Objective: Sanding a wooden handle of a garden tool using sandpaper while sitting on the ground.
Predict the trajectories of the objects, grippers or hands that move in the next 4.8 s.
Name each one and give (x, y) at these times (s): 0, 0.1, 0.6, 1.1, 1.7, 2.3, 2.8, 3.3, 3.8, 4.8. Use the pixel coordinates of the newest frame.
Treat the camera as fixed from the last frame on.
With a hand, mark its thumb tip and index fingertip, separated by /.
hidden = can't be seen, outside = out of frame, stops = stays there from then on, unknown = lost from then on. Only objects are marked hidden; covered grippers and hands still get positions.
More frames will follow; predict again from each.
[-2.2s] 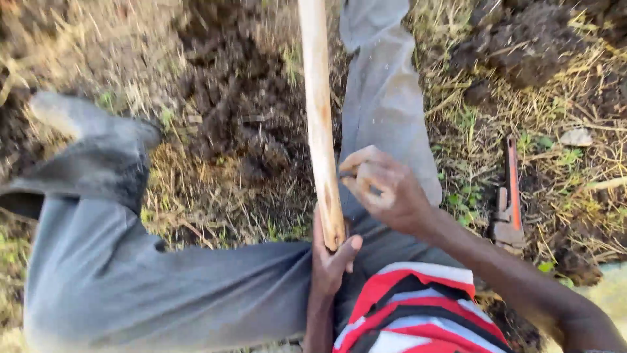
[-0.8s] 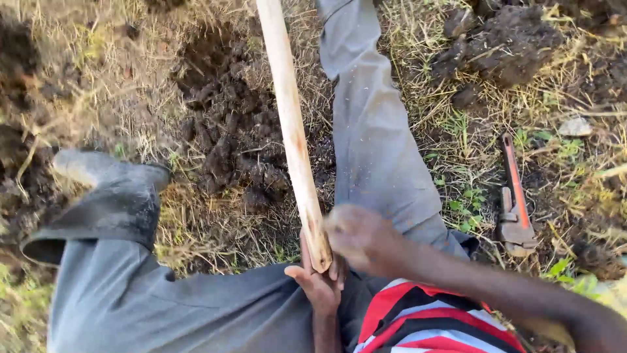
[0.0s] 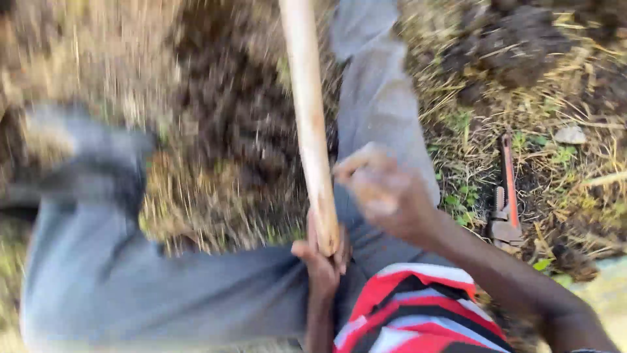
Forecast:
garden hoe with pale wooden handle: (309, 113) (326, 107) (324, 111) (322, 107) (326, 115) (335, 114) (330, 113) (330, 113) (332, 118) (326, 112)
small brown sanding piece: (336, 174) (342, 166) (343, 178) (339, 182) (343, 163) (346, 146) (351, 162) (352, 157) (343, 157) hidden
left hand: (296, 249)/(330, 200) (305, 246)/(330, 196) (360, 231)/(324, 198) (355, 225)/(325, 199) (356, 222)/(329, 194) (362, 222)/(337, 190) (361, 223)/(339, 188) (363, 222)/(341, 189) (366, 220)/(343, 189) (360, 219)/(337, 194)
right hand: (353, 189)/(349, 187) (351, 186)/(353, 187) (350, 189)/(352, 197) (345, 194)/(351, 200) (338, 189)/(335, 190) (354, 155)/(366, 147) (358, 156)/(355, 157) (355, 163)/(349, 159) (345, 161)/(350, 172) (343, 173)/(350, 162)

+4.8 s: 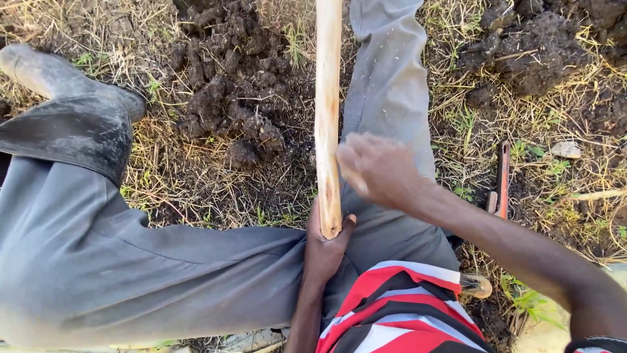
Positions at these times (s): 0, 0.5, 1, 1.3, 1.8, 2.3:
right hand: (341, 170)/(348, 159) (338, 183)/(350, 175) (345, 168)/(352, 156) (351, 171)/(354, 159) (324, 143)/(331, 136) (347, 134)/(350, 126)

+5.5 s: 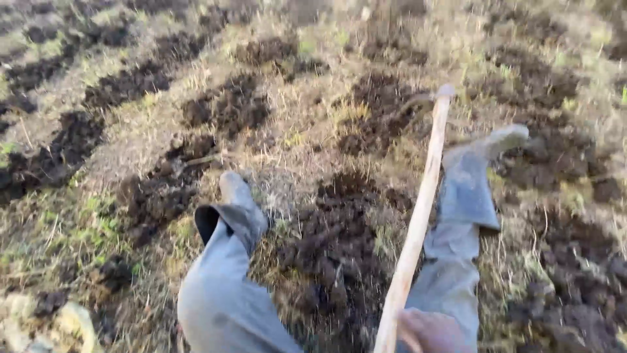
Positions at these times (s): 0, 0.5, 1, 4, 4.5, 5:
garden hoe with pale wooden handle: hidden hidden (413, 223) hidden hidden (460, 220)

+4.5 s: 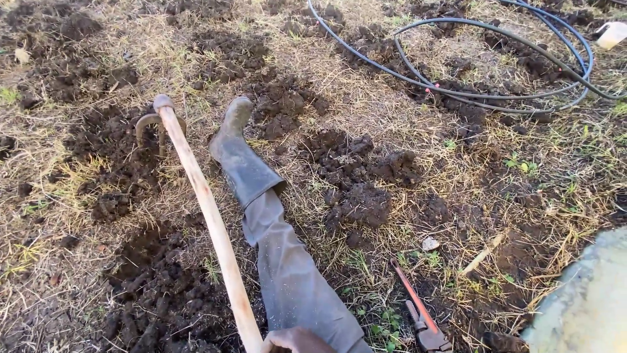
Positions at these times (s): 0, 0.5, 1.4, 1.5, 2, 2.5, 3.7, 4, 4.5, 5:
garden hoe with pale wooden handle: hidden (242, 215) (211, 274) (212, 274) (218, 276) (218, 277) (215, 281) (216, 284) (214, 285) (215, 290)
small brown sanding piece: hidden hidden (249, 343) (248, 343) (247, 322) hidden hidden hidden hidden hidden

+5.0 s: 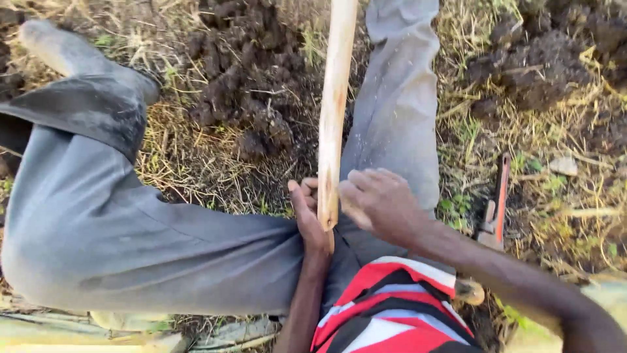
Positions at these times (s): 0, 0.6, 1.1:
garden hoe with pale wooden handle: (333, 103) (334, 105) (341, 89)
right hand: (344, 213)/(346, 196) (340, 226)/(347, 218) (350, 201)/(355, 192)

